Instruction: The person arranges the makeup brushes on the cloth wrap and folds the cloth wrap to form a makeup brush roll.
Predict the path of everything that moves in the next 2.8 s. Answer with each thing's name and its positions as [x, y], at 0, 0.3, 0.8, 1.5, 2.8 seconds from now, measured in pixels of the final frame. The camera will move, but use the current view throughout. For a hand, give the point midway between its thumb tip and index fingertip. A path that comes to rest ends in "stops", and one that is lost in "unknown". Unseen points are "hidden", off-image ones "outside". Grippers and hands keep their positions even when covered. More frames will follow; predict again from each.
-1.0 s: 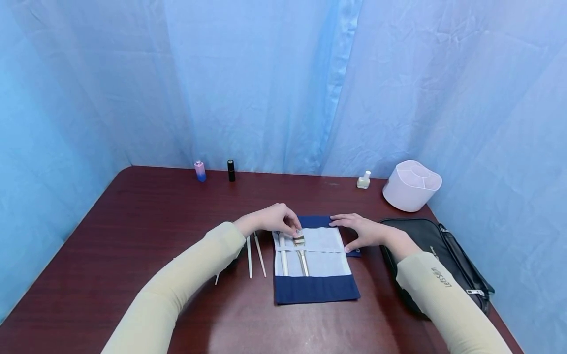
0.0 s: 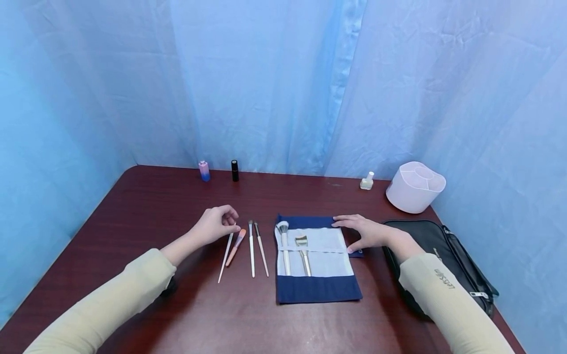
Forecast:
slim white brush with pale tip: [226, 253] [226, 252] [213, 248] [215, 236] [301, 202]
left hand: [244, 222] [241, 230] [238, 232] [241, 221] [311, 180]

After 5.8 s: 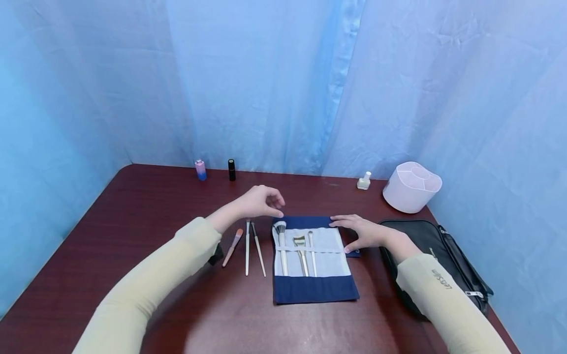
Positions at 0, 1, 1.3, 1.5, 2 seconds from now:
small pink brush with orange bristles: [232, 248] [231, 247] [228, 246] [227, 245] [235, 229]
left hand: [288, 211] [244, 237] [243, 237] [243, 236] [249, 220]

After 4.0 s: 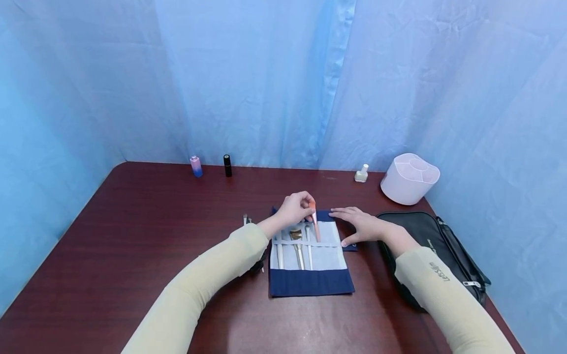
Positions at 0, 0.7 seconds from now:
small pink brush with orange bristles: [315, 222] [319, 240]
left hand: [319, 207] [323, 223]

